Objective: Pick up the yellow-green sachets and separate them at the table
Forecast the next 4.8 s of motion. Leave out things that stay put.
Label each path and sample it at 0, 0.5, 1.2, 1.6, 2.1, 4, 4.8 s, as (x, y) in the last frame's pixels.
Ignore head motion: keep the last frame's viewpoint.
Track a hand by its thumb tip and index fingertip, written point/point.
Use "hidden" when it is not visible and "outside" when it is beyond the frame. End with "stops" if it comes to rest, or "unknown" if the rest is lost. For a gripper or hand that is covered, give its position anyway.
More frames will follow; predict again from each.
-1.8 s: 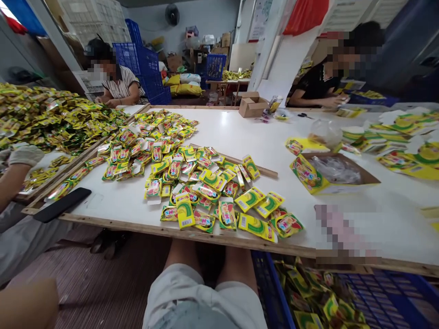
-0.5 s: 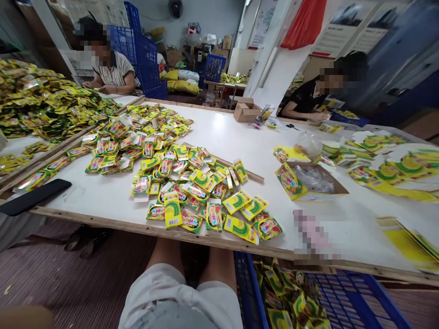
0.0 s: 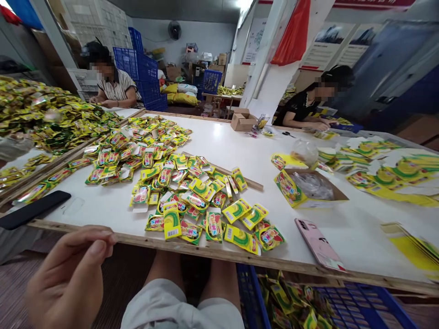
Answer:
yellow-green sachet pack: (213, 225) (213, 225) (212, 230) (214, 235) (215, 234) hidden hidden
yellow-green sachet pack: (171, 220) (171, 220) (171, 220) (171, 220) (171, 220) (177, 214) (213, 231)
left hand: (103, 239)/(100, 235) (177, 232)/(176, 229) (205, 234)/(205, 219) (208, 233)/(214, 222) (211, 229)/(211, 216) (179, 218)/(172, 205) (208, 228)/(204, 216)

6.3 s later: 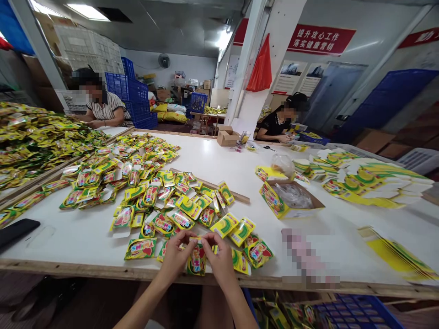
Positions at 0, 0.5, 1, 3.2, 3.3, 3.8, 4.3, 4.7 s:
yellow-green sachet pack: (164, 251) (164, 251) (164, 251) (174, 259) (175, 261) (181, 256) (175, 249) (166, 253)
left hand: (196, 239)/(197, 237) (196, 241)/(198, 241) (196, 242)/(198, 241) (184, 254)/(185, 244) (186, 254)/(184, 242) (187, 246)/(190, 245) (180, 240)/(181, 230) (182, 241)/(183, 240)
right hand: (203, 239)/(202, 240) (205, 243)/(202, 244) (204, 240)/(203, 244) (197, 261)/(200, 245) (198, 259)/(200, 245) (199, 252)/(195, 243) (191, 245)/(190, 237) (188, 244)/(186, 240)

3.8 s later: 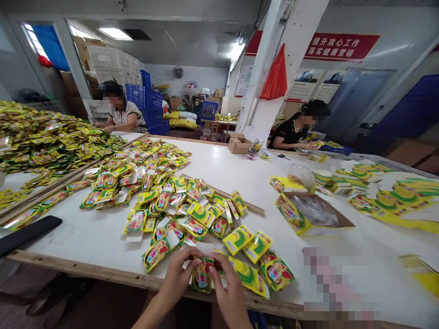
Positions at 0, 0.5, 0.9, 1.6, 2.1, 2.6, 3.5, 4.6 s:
yellow-green sachet pack: (202, 271) (196, 264) (194, 267) (193, 269) hidden hidden hidden hidden
yellow-green sachet pack: (157, 253) (157, 253) (157, 253) (157, 253) (161, 242) (175, 247) (190, 263) (189, 266)
left hand: (200, 259)/(203, 258) (193, 251)/(194, 240) (195, 253)/(196, 251) (195, 256)/(196, 256) (167, 245)/(167, 232) (176, 244)/(171, 234) (191, 255)/(191, 249) (190, 252)/(192, 253)
right hand: (212, 266)/(209, 256) (204, 258)/(203, 248) (200, 256)/(198, 251) (201, 259)/(199, 255) unknown

